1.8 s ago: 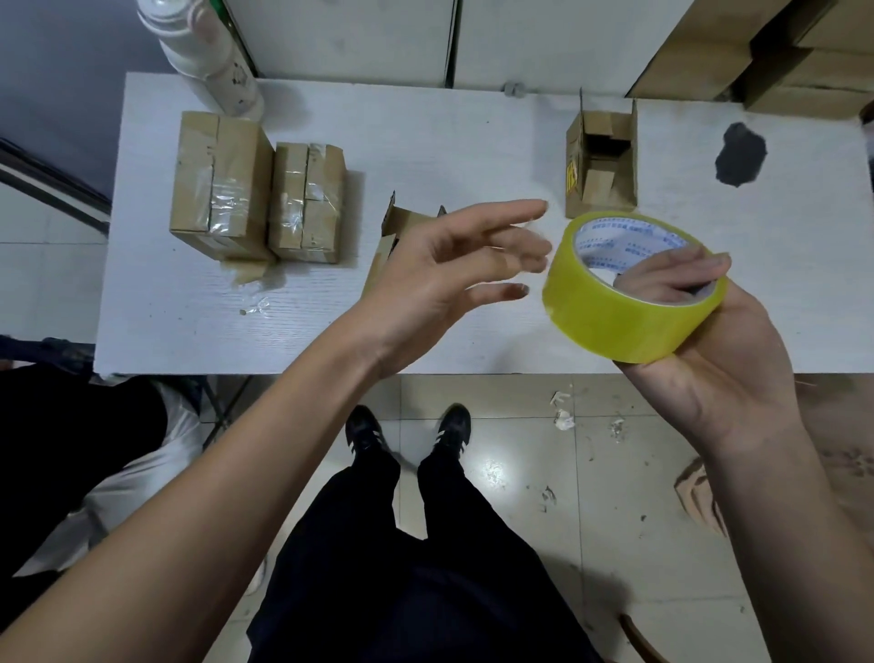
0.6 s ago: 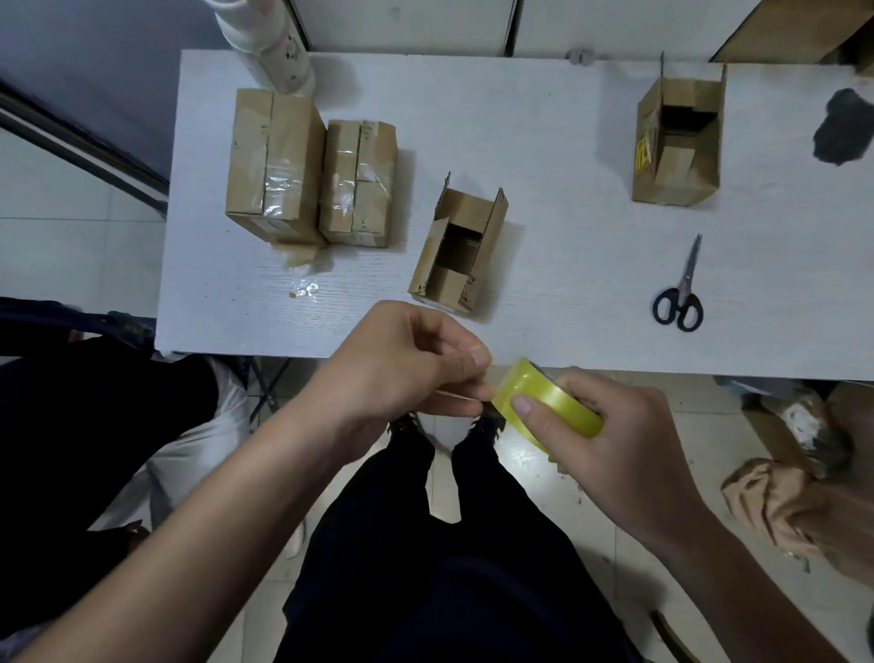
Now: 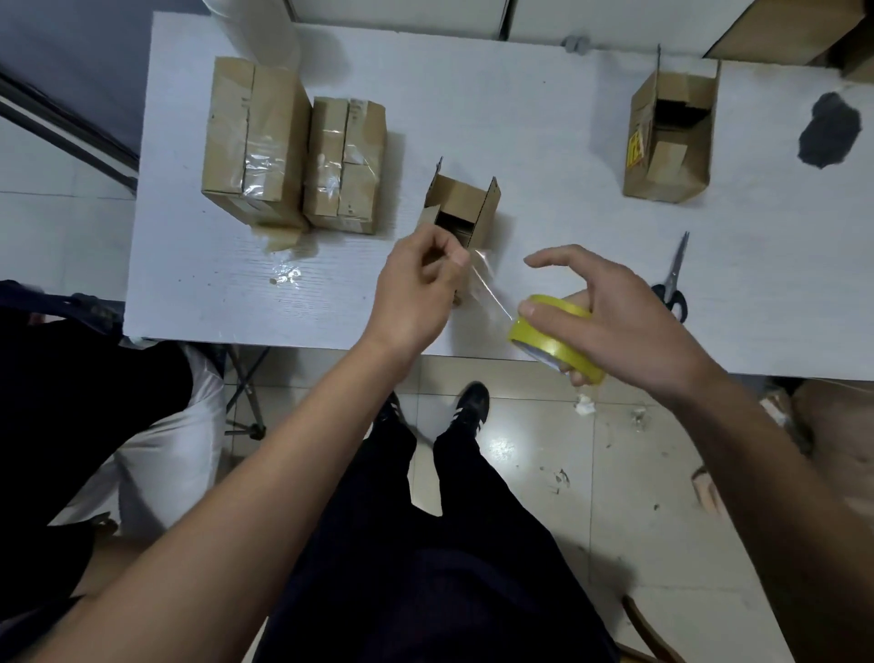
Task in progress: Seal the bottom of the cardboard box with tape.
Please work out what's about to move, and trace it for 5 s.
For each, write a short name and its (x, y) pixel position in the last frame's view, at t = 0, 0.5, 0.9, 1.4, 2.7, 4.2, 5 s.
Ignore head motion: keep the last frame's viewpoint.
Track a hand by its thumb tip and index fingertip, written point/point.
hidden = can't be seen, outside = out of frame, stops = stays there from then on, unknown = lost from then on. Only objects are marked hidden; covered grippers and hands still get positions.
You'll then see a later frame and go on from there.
yellow tape roll: (556, 339) (535, 327) (559, 333) (538, 285) (544, 325) (641, 300) (533, 295)
open cardboard box with handwriting: (459, 219) (463, 232) (473, 230) (471, 225) (462, 227) (465, 216) (466, 214)
left hand: (457, 261)/(456, 270) (469, 258)/(470, 267) (475, 265)/(478, 274) (468, 262)/(471, 268) (465, 267)/(465, 270) (451, 225)/(453, 236) (446, 252)/(443, 260)
right hand: (522, 303)/(523, 268) (523, 300)/(500, 294) (543, 297)/(515, 288) (518, 263)/(524, 278) (513, 292)/(515, 306) (626, 263)/(652, 302) (514, 295)/(483, 235)

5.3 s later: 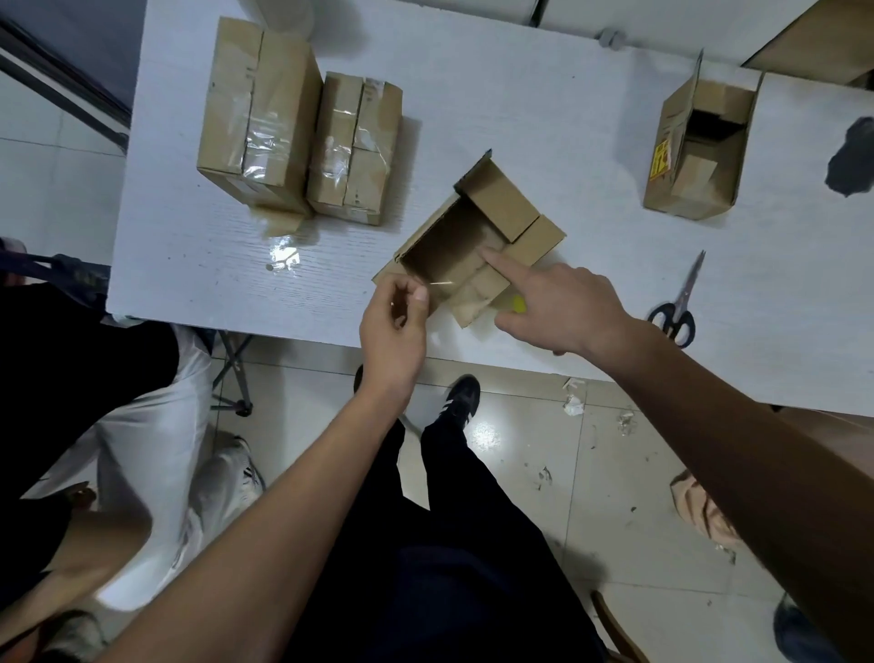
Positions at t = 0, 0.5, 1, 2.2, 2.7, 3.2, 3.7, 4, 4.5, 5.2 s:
yellow tape roll: (518, 305) (525, 312) hidden (624, 345) (600, 332) (621, 300) (620, 314) (663, 346) (641, 342) (650, 344)
open cardboard box with handwriting: (472, 243) (486, 243) (509, 235) (504, 229) (505, 220) (486, 204) (495, 203) (506, 217) (499, 203) (484, 187)
left hand: (421, 292)/(424, 302) (430, 268)/(433, 273) (444, 227)/(447, 234) (482, 256)/(488, 254) (536, 282)/(509, 271) (466, 257)/(470, 258) (496, 217)/(469, 235) (488, 209)/(468, 245) (486, 221)/(478, 251) (450, 213)/(460, 227)
right hand: (506, 303)/(484, 241) (517, 302)/(504, 232) (592, 326)/(568, 286) (525, 319)/(523, 323) (538, 300)/(521, 305) (525, 293)/(524, 262) (514, 276)/(537, 281) (533, 267)/(557, 300) (526, 259)/(572, 292) (542, 265)/(582, 296)

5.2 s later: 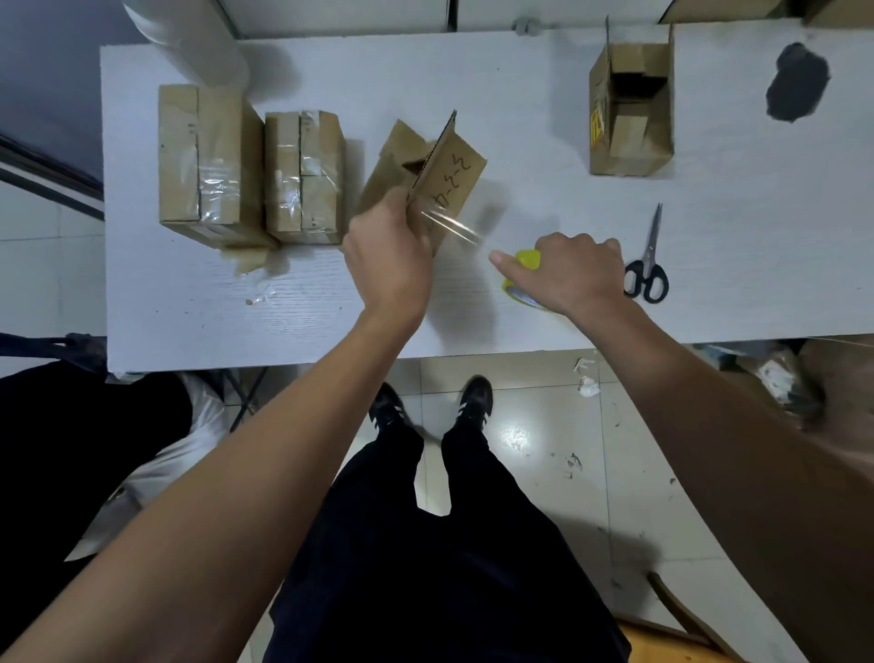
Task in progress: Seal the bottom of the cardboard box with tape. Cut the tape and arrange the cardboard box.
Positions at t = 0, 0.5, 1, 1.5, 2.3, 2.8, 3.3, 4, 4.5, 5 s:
open cardboard box with handwriting: (421, 185) (392, 194) (396, 201) (395, 197) (374, 193) (401, 218) (396, 213) (393, 213) (395, 218) (368, 199)
black-handled scissors: (649, 260) (649, 260) (646, 276) (532, 327) (509, 234) (594, 256) (488, 344) (442, 285) (449, 301) (482, 329)
left hand: (396, 215)/(407, 226) (394, 231)/(392, 195) (396, 221)/(414, 211) (398, 240)/(410, 186) (376, 252)/(385, 177) (417, 264)/(426, 205) (420, 253)/(420, 202) (418, 245)/(420, 198) (425, 251)/(426, 210) (385, 232)/(404, 215)
right hand: (497, 247)/(545, 270) (515, 236)/(534, 265) (628, 299)/(665, 289) (503, 353)/(514, 330) (474, 258)/(510, 217) (556, 280)/(596, 241) (455, 359)/(462, 334) (438, 307)/(429, 301) (436, 336)/(426, 279) (474, 361)/(479, 268)

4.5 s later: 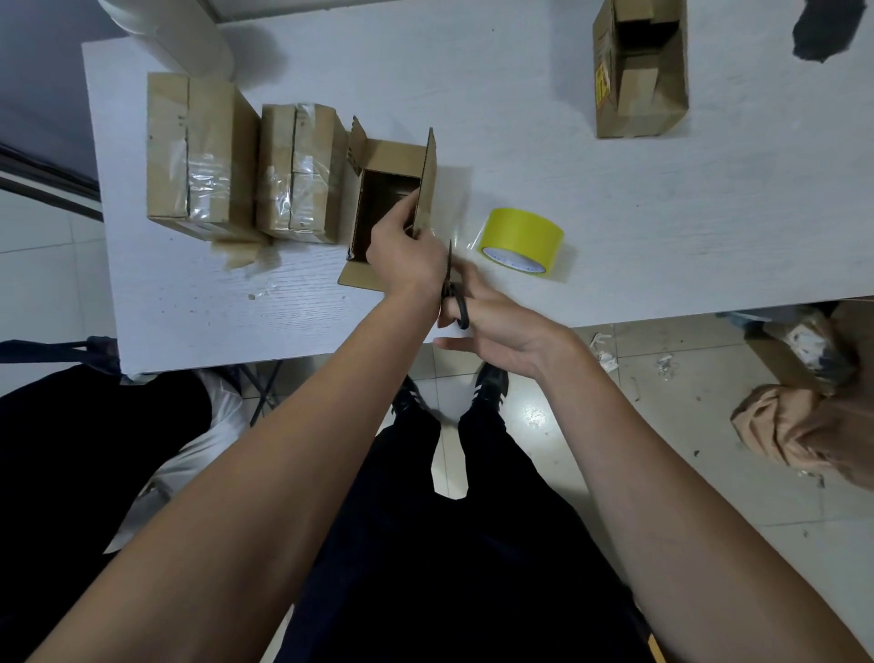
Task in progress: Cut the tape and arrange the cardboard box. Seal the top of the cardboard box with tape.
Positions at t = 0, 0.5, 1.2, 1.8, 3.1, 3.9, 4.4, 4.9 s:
yellow tape roll: (520, 241) (520, 241) (520, 241) (520, 241) (525, 263) (537, 277) (545, 286) (548, 285)
open cardboard box with handwriting: (391, 201) (361, 183) (383, 197) (380, 202) (380, 202) (380, 202) (379, 211) (441, 139)
black-handled scissors: (452, 284) (489, 314) (539, 399) (533, 379) (683, 263) (583, 196) stops
left hand: (424, 233)/(423, 189) (382, 216)/(400, 197) (390, 238)/(398, 236) (520, 273)/(520, 289) (502, 257)/(482, 255) (510, 265)/(498, 261) (541, 280)/(522, 275) (537, 279)/(514, 280)
right hand: (441, 321)/(427, 263) (481, 345)/(482, 247) (541, 436)/(499, 360) (535, 421)/(491, 303) (662, 277)/(677, 290) (482, 147)/(480, 137) (434, 144)/(432, 142) (493, 196)/(491, 198)

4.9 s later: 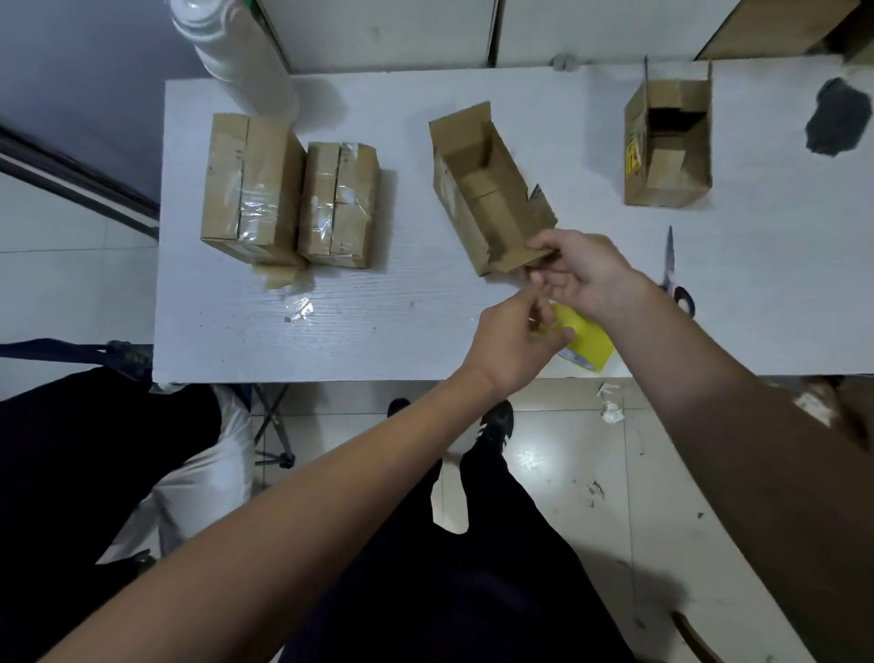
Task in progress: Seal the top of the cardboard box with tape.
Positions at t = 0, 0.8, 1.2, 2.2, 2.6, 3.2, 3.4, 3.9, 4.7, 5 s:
yellow tape roll: (582, 338) (569, 332) (549, 333) (550, 327) (551, 327) (568, 331) (566, 341) (603, 325) (681, 208) (623, 186)
open cardboard box with handwriting: (488, 195) (473, 203) (453, 209) (459, 205) (450, 214) (440, 209) stops
left hand: (566, 330)/(544, 328) (549, 343)/(529, 335) (549, 337)/(533, 329) (543, 332)/(527, 329) (547, 332)/(529, 331) (533, 319)/(528, 328) (528, 317)/(527, 325) (493, 292)/(497, 305) (427, 188)/(432, 189) (436, 216)/(449, 223)
right hand: (529, 249)/(526, 250) (531, 250)/(534, 264) (456, 203)/(494, 238) (502, 233)/(510, 228) (490, 234)/(512, 233) (577, 258)/(589, 294) (570, 340)/(579, 325) (574, 319)/(612, 333) (570, 180)/(663, 188) (544, 165)/(612, 177)

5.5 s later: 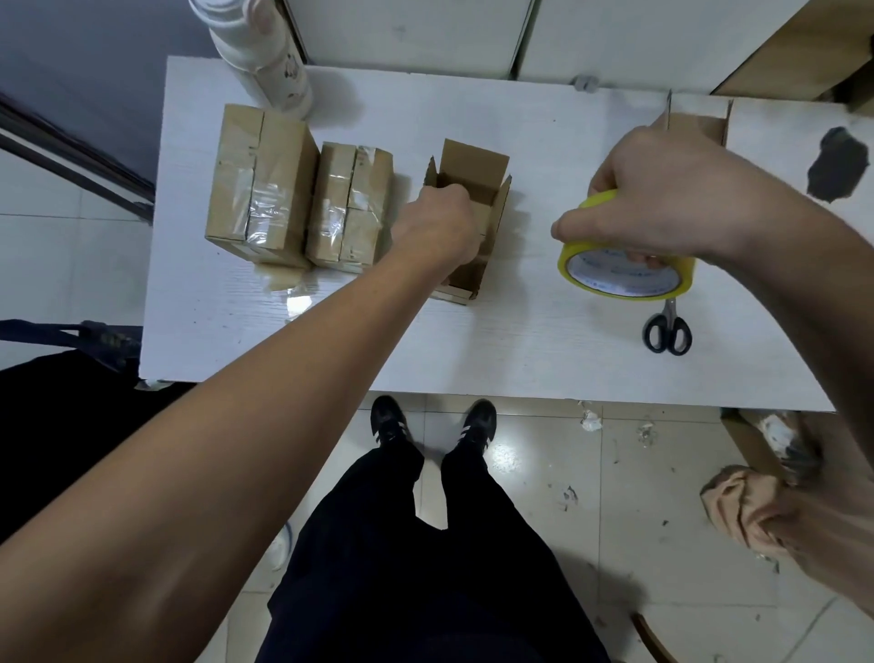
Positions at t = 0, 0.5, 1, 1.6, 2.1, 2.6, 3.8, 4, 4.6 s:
yellow tape roll: (625, 250) (629, 270) (592, 323) (577, 325) (556, 292) (565, 300) (584, 296) stops
open cardboard box with handwriting: (468, 219) (470, 217) (469, 219) (469, 208) (483, 234) (495, 261) (465, 236) stops
black-handled scissors: (668, 323) (668, 323) (668, 323) (668, 323) (668, 323) (668, 323) (668, 323) (673, 328) (684, 340)
left hand: (449, 230)/(456, 226) (452, 234)/(455, 227) (476, 251)/(468, 239) (531, 253)/(482, 265) (484, 262)/(467, 284) (472, 254)/(475, 287) (428, 228)/(428, 262) (429, 224)/(429, 258) (438, 251)/(428, 269)
right hand: (567, 228)/(612, 244) (582, 252)/(623, 259) (555, 302)/(532, 298) (553, 300)/(539, 305) (534, 284)/(552, 275) (530, 280)/(544, 270) (556, 277)/(602, 288) (588, 257)/(612, 270) (655, 347)/(683, 342)

